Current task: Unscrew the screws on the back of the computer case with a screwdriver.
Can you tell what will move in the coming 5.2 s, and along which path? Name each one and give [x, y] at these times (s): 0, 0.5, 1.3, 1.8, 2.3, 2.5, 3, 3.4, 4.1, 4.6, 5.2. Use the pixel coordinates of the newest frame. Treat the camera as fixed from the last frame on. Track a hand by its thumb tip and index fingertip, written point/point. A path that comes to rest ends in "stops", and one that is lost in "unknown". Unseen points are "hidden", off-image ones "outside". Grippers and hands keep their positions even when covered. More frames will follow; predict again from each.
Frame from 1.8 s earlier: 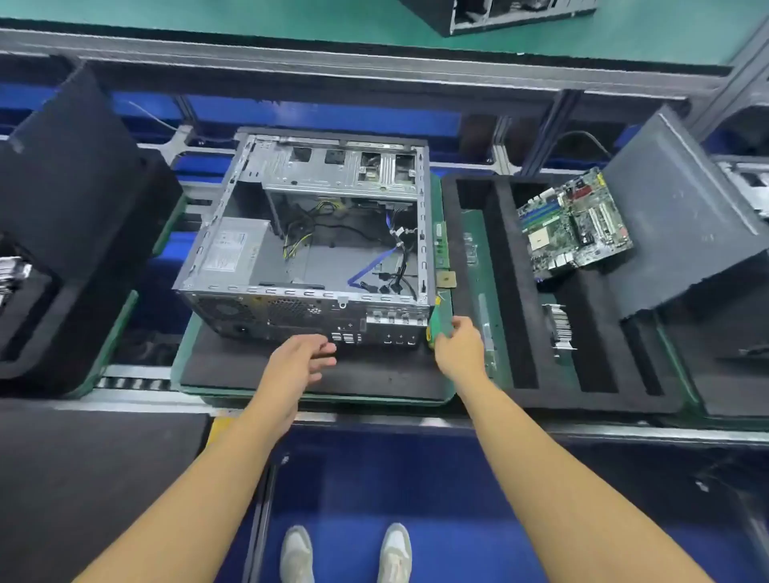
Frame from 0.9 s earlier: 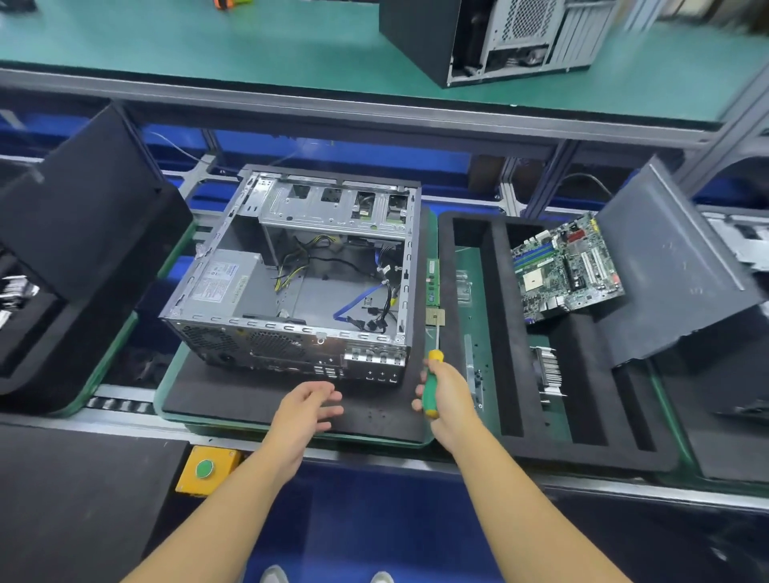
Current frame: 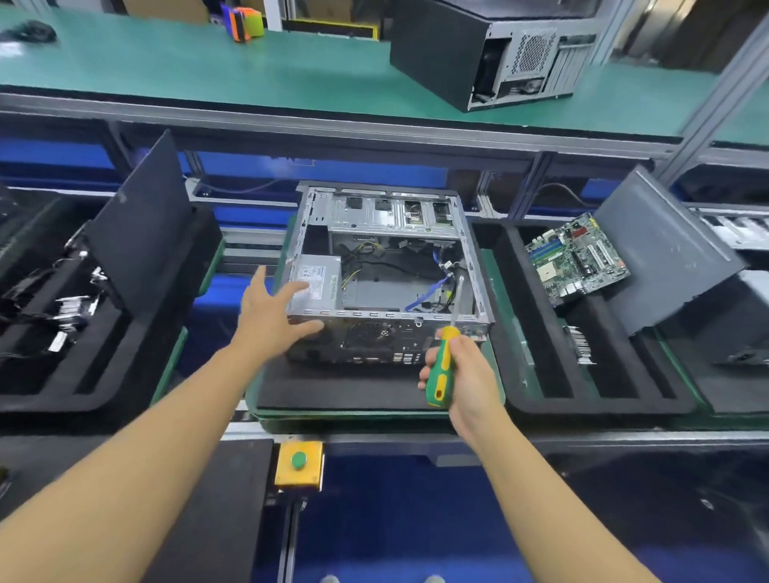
green and yellow screwdriver: [445, 355] [397, 378] [395, 398] [401, 393] [391, 398] [395, 408] [392, 415] [396, 399] [394, 405] [394, 419] [399, 413]
open metal computer case: [384, 274] [392, 280] [402, 292] [400, 292] [401, 294] [399, 294] [401, 291] [401, 291] [401, 295] stops
left hand: [320, 327]/[308, 292] [326, 333]/[323, 311] [328, 354]/[333, 338] [329, 353]/[333, 336] [335, 355]/[333, 337] [353, 354]/[340, 336] [361, 353]/[365, 323] [354, 353]/[362, 326] [357, 355]/[362, 324] [405, 393]/[396, 406] [414, 397]/[416, 408]
right hand: [448, 337]/[433, 337] [394, 364]/[387, 365] [395, 396]/[390, 393] [402, 393]/[398, 384] [387, 400]/[388, 416] [386, 402]/[381, 419] [389, 403]/[371, 419] [393, 404]/[399, 426] [385, 414]/[395, 402] [399, 418]/[399, 417] [413, 409]/[397, 436]

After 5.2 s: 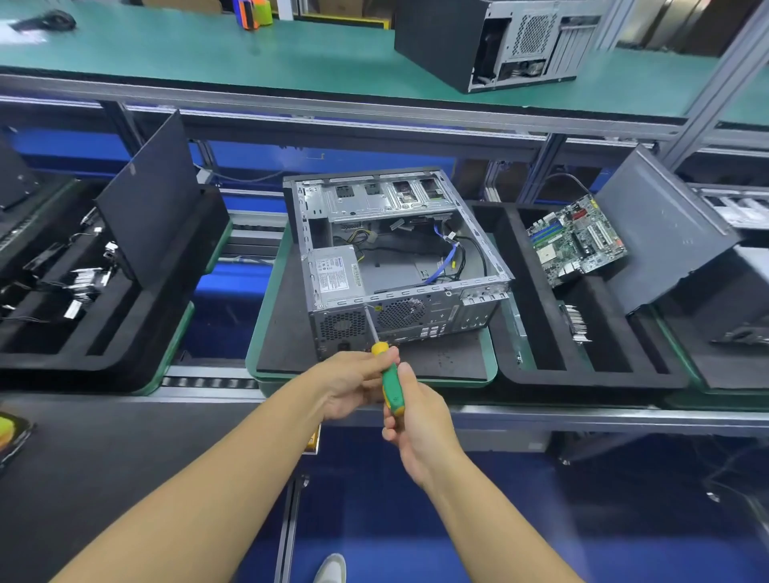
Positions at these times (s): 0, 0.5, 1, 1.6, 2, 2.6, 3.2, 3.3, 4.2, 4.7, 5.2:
green and yellow screwdriver: [386, 367] [389, 368] [384, 371] [387, 367] [386, 372] [389, 370] [389, 367] [393, 372] [399, 372] [530, 353] [626, 355]
left hand: [400, 352]/[402, 364] [401, 344]/[398, 354] [393, 350]/[390, 365] [403, 344]/[399, 362] [389, 353]/[395, 358] [398, 350]/[400, 366] [403, 356]/[401, 366] [397, 361]/[400, 365] [368, 322]/[374, 321] [463, 337]/[475, 347] [552, 343]/[559, 347]
right hand: [399, 362]/[383, 388] [392, 370]/[384, 382] [395, 381]/[378, 386] [383, 379]/[380, 385] [400, 386]/[384, 390] [386, 391]/[388, 387] [387, 388]/[394, 383] [395, 375]/[385, 376] [410, 393]/[412, 389] [525, 360]/[511, 353] [611, 355]/[609, 361]

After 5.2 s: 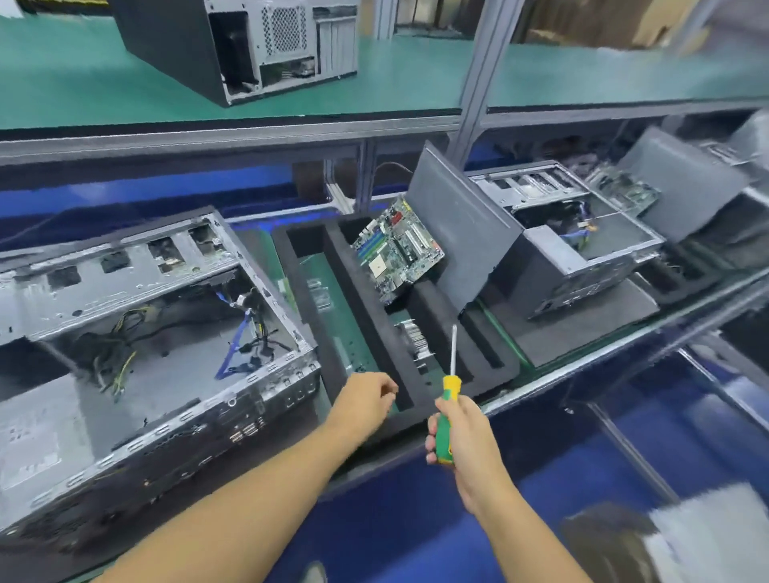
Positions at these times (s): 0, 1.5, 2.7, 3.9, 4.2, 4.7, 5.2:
green and yellow screwdriver: [449, 400] outside outside outside outside outside outside
left hand: [387, 393]/[396, 392] [71, 547]/[92, 534] [32, 565]/[50, 542] [34, 564]/[50, 539] [32, 561]/[58, 539] outside outside
right hand: [436, 404]/[435, 413] outside outside outside outside outside outside

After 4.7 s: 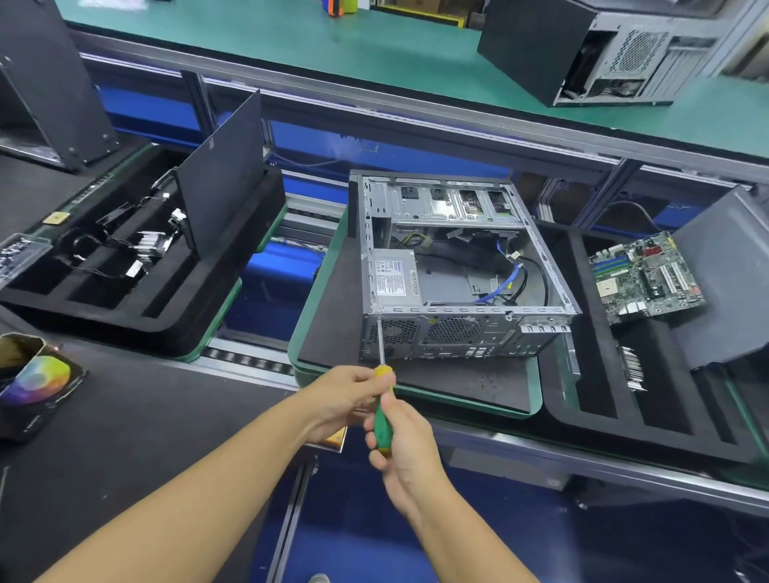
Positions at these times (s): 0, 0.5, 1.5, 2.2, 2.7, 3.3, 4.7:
left hand: [398, 372]/[396, 394] [393, 375]/[405, 388] [397, 392]/[403, 389] [403, 382]/[408, 390] [405, 383]/[408, 387] [405, 384]/[406, 382] [388, 352]/[398, 356]
right hand: [382, 392]/[367, 409] [395, 397]/[369, 409] [408, 402]/[377, 407] [398, 404]/[385, 404] [400, 403]/[386, 404] [382, 407]/[386, 404] [396, 401]/[391, 400]

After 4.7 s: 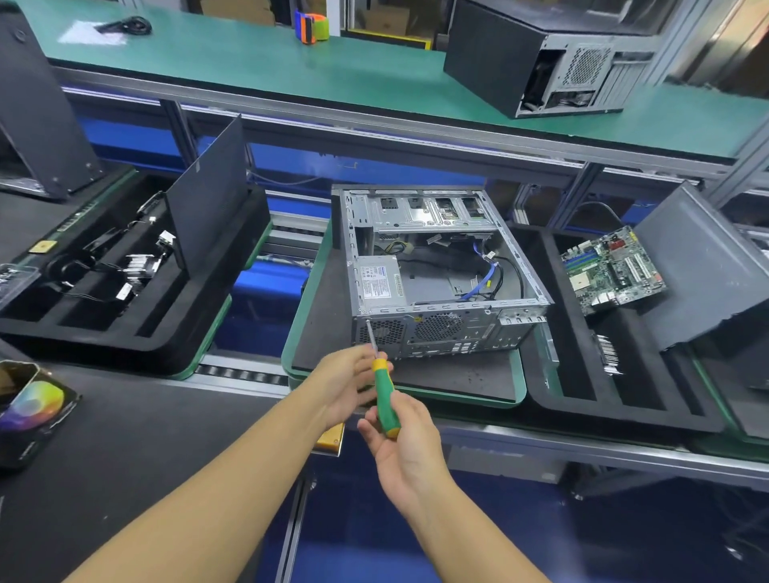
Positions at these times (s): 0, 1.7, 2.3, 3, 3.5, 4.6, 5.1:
green and yellow screwdriver: [382, 382] [673, 368] [483, 372] [412, 405] [408, 406] [402, 419] [409, 417]
left hand: [378, 350]/[387, 353] [584, 372]/[594, 371] [429, 345]/[445, 350] [412, 389]/[416, 394] [406, 388]/[410, 390] [406, 403]/[411, 404] [418, 407]/[417, 409]
right hand: [388, 394]/[383, 393] [675, 381]/[658, 365] [486, 369]/[465, 365] [412, 411]/[406, 408] [410, 408]/[403, 408] [407, 433]/[391, 439] [425, 423]/[398, 432]

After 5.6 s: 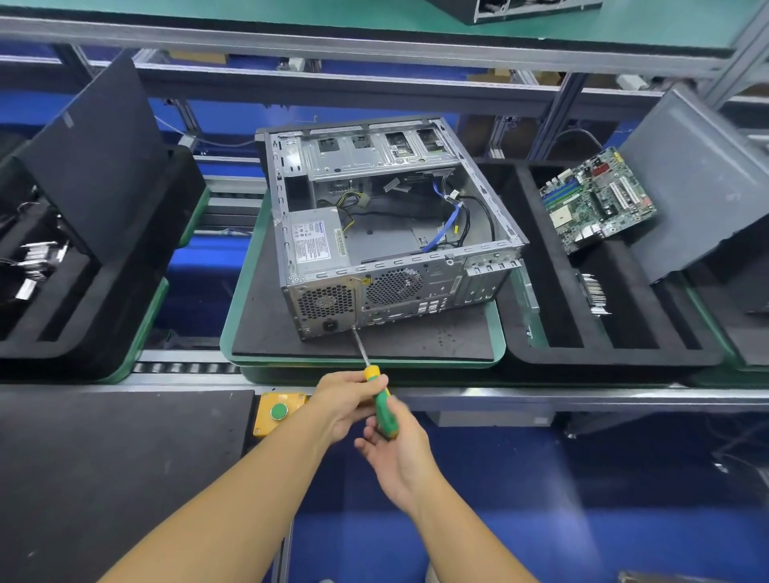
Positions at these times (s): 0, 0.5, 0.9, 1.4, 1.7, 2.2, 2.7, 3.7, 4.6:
green and yellow screwdriver: [377, 391] [378, 389] [375, 392] [379, 390] [378, 394] [377, 397] [378, 397] [380, 388] [396, 399]
left hand: [386, 382]/[384, 383] [383, 386]/[381, 382] [388, 381]/[386, 387] [387, 375]/[391, 381] [382, 390]/[381, 381] [380, 388]/[377, 378] [382, 388]/[378, 380] [345, 337]/[340, 336] [350, 329]/[354, 335]
right hand: [382, 397]/[370, 405] [373, 403]/[380, 403] [379, 408]/[376, 407] [379, 405]/[381, 402] [391, 397]/[367, 407] [389, 395]/[368, 406] [393, 393]/[367, 406] [377, 412]/[391, 400] [398, 429]/[408, 411]

